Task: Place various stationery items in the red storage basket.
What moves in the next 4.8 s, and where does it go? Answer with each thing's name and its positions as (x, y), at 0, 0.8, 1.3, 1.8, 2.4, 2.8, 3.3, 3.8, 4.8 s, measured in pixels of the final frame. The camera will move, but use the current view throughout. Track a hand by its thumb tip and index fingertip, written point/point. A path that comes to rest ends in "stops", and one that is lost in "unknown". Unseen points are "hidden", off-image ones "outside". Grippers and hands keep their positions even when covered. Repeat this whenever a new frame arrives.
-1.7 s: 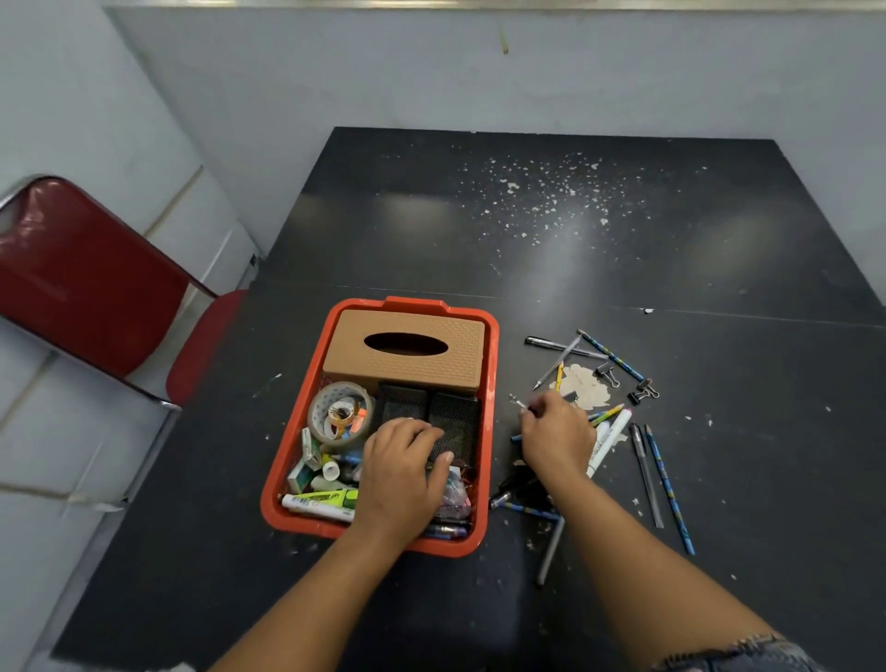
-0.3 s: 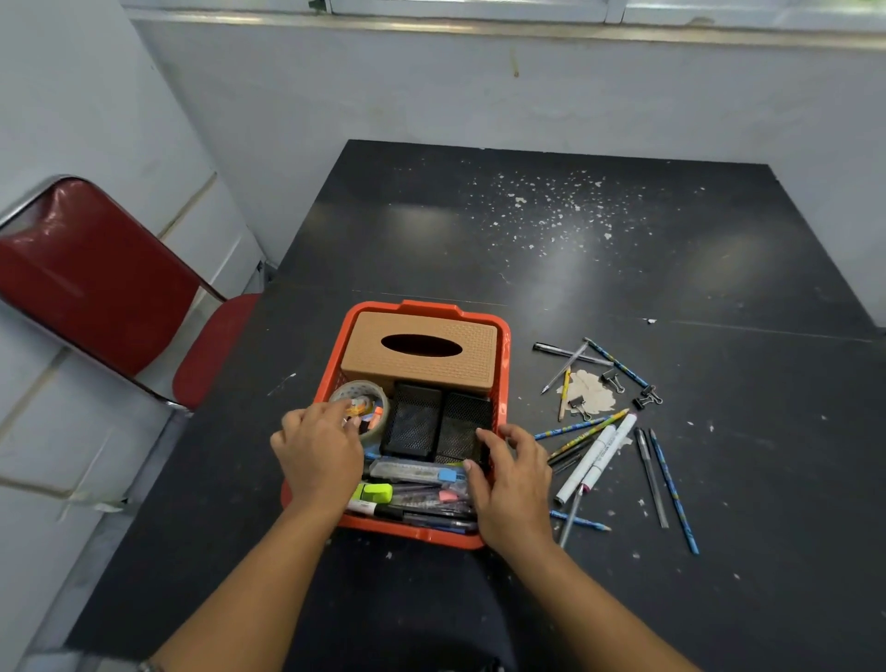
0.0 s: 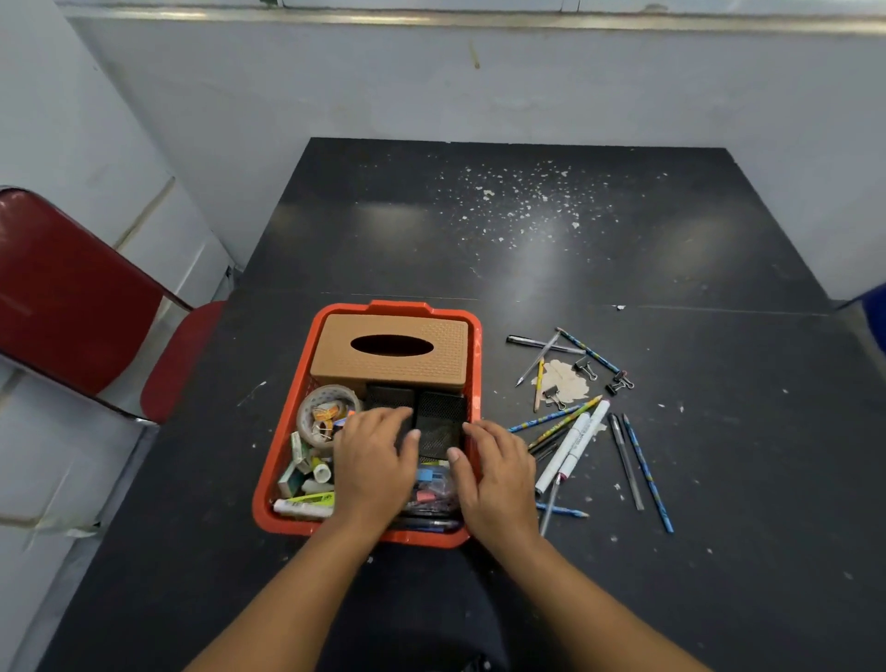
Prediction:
black binder clip: (551, 394) (549, 388) (554, 394) (442, 419) (338, 417) hidden hidden hidden hidden
black binder clip: (583, 366) (583, 366) (583, 366) (583, 366) (583, 366) (583, 366) (583, 366) (585, 361) (458, 402)
left hand: (413, 431)/(406, 412) (479, 445)/(467, 423) (478, 443)/(468, 423) (440, 432)/(438, 413) (322, 410)/(330, 404) (418, 426)/(406, 398) (498, 435)/(471, 392) (489, 426)/(473, 391) (456, 417)/(454, 400)
right hand: (456, 447)/(465, 426) (548, 392)/(548, 388) (551, 394)/(559, 396) (454, 425)/(451, 420) (447, 456)/(465, 423) (480, 447)/(498, 419) (598, 391)/(599, 391) (581, 358)/(590, 365) (463, 401)/(465, 395)

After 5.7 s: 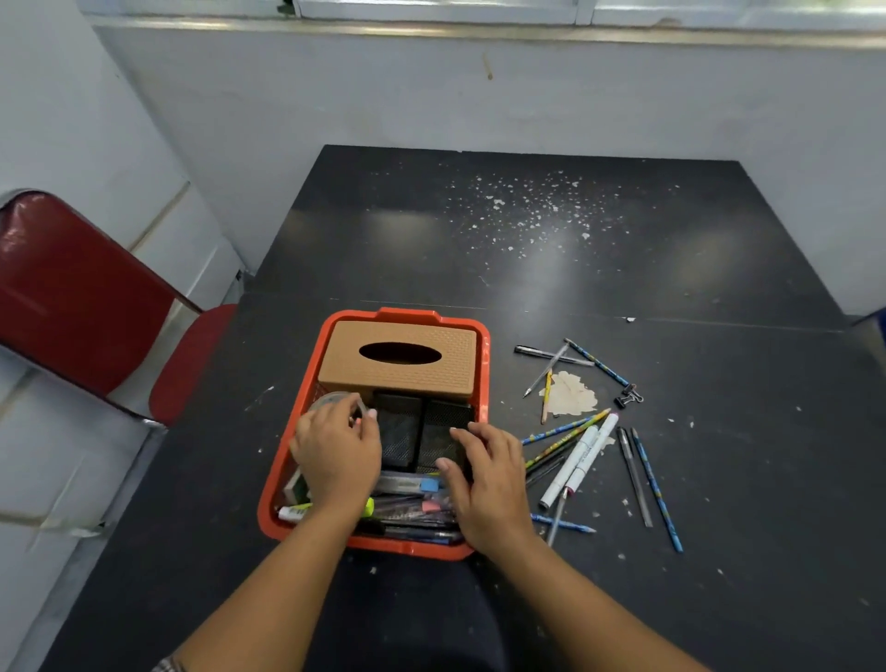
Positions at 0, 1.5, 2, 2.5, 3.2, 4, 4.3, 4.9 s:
black binder clip: (623, 400) (626, 405) (556, 413) (525, 417) (352, 413) hidden hidden hidden
left hand: (366, 413)/(358, 401) (513, 456)/(516, 444) (530, 450)/(523, 431) (513, 425)/(515, 417) (338, 419)/(337, 414) (530, 437)/(528, 415) (527, 446)/(527, 420) (524, 440)/(523, 420)
right hand: (445, 457)/(454, 428) (630, 399)/(628, 398) (551, 421)/(551, 411) (522, 431)/(524, 415) (473, 449)/(479, 417) (588, 415)/(587, 413) (638, 399)/(636, 397) (628, 387)/(635, 388)

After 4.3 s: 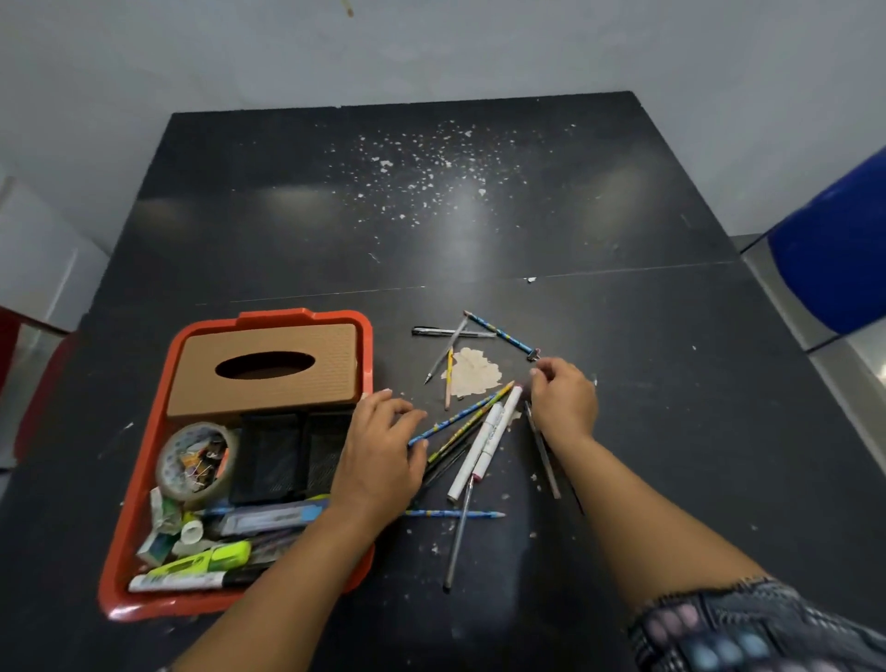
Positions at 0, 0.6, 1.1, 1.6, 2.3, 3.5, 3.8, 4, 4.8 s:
black binder clip: (534, 358) (539, 357) (472, 390) (344, 446) hidden hidden hidden hidden hidden
gray pen: (458, 535) (458, 535) (458, 535) (458, 535) (458, 535) (454, 530) (447, 531) (385, 495) (279, 542)
left hand: (420, 445)/(418, 416) (416, 439)/(415, 417) (427, 433)/(420, 413) (332, 457)/(338, 442) (190, 519)/(199, 504) (186, 516)/(197, 507) (175, 519)/(188, 504) (177, 530)/(186, 507) (264, 539)/(267, 532)
right hand: (538, 369)/(537, 365) (530, 355)/(538, 354) (472, 390)/(470, 384) (370, 459)/(372, 441) (338, 522)/(371, 461) (443, 561)/(454, 562) (440, 566)/(446, 556) (394, 541)/(393, 523) (315, 525)/(319, 503)

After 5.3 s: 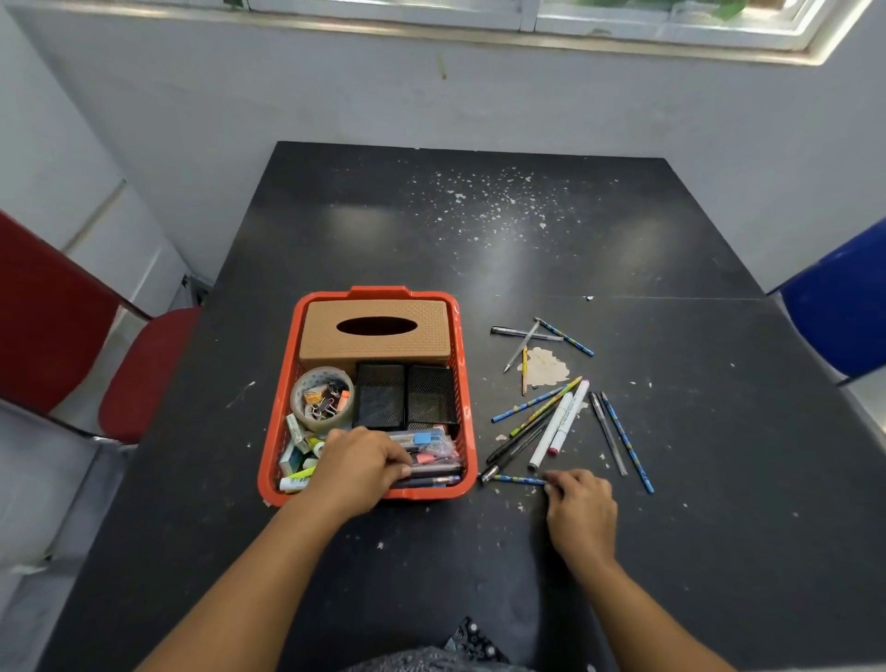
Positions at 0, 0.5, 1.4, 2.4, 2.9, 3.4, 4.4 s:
blue patterned pencil: (526, 481) (519, 490) (463, 434) (422, 452) (425, 463) stops
black and silver pen: (511, 454) (511, 454) (511, 454) (511, 454) (511, 454) (503, 462) (418, 435)
left hand: (411, 457)/(413, 452) (401, 450)/(407, 441) (408, 431)/(406, 403) (386, 448)/(389, 445) (385, 451)/(387, 446) (377, 451)/(388, 447) (378, 432)/(383, 418)
right hand: (551, 482)/(546, 474) (551, 491)/(546, 490) (510, 440)/(501, 440) (556, 448)/(551, 447) (505, 463)/(494, 447) (506, 476)/(498, 462) (458, 421)/(457, 406)

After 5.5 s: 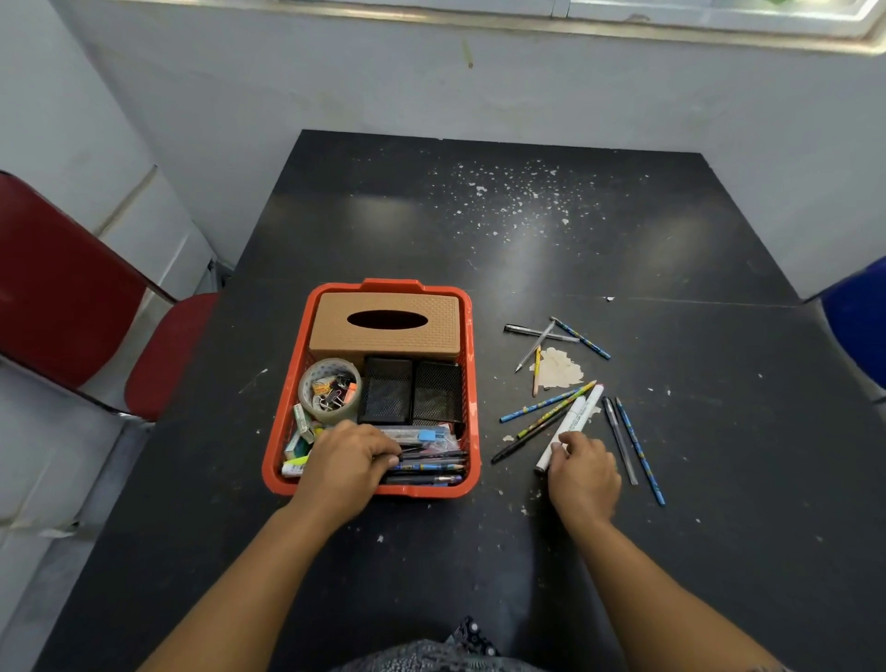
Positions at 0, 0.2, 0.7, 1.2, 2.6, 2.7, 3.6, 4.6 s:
white marker with pink end: (586, 413) (583, 418) (586, 417) (492, 386) (429, 448) (431, 447) (421, 452) (421, 452)
white marker with gray end: (561, 432) (561, 432) (561, 432) (561, 432) (561, 432) (561, 432) (563, 411) (408, 444)
left hand: (397, 450)/(402, 442) (402, 446)/(402, 438) (398, 443)/(400, 436) (384, 427)/(385, 389) (412, 446)/(417, 427) (419, 448)/(423, 428) (368, 428)/(373, 408) (408, 453)/(409, 421)
right hand: (560, 443)/(564, 439) (566, 443)/(578, 448) (568, 449)/(571, 469) (509, 435)/(511, 440) (489, 432)/(488, 422) (513, 430)/(511, 424) (551, 444)/(555, 440) (445, 435)/(427, 417)

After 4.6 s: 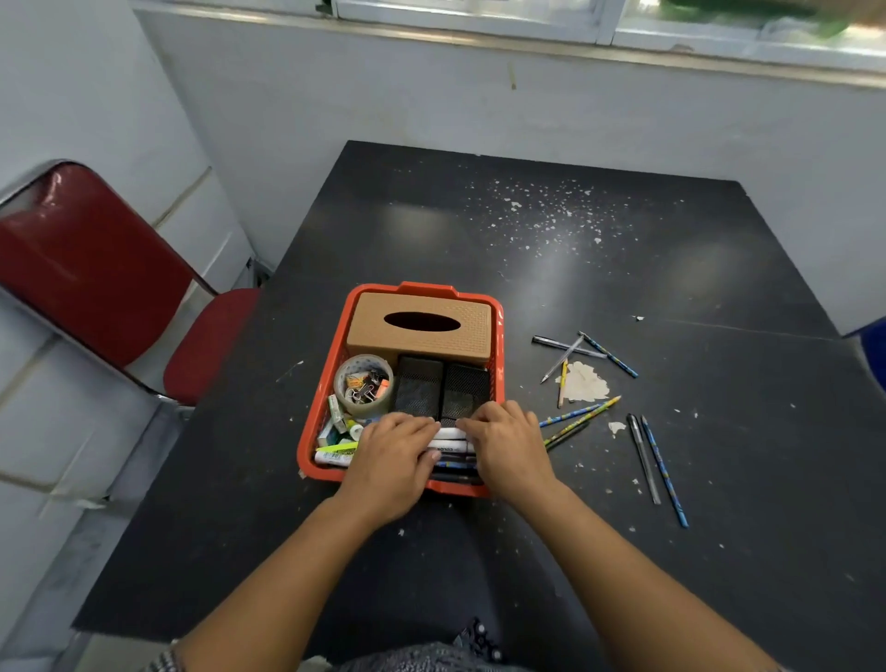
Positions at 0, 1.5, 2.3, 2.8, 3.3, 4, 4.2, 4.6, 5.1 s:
white marker with gray end: (446, 434) (491, 427) stops
gray pen with black cap: (644, 459) (650, 453) (533, 400) (457, 417) (460, 425) hidden hidden hidden hidden
blue patterned pencil: (664, 471) (664, 471) (664, 471) (664, 471) (664, 471) (664, 471) (664, 471) (665, 458) (596, 407)
left hand: (437, 449)/(439, 418) (534, 460)/(540, 455) (483, 426)/(488, 401) (427, 419)/(434, 410) (429, 419)/(438, 414) (475, 427)/(482, 416) (515, 435)/(520, 423) (537, 455)/(544, 442) (513, 441)/(518, 429)
right hand: (473, 435)/(456, 417) (657, 491)/(658, 491) (551, 439)/(549, 437) (487, 418)/(482, 404) (501, 436)/(505, 415) (541, 438)/(541, 429) (605, 452)/(601, 451) (677, 490)/(679, 482) (601, 445)/(597, 442)

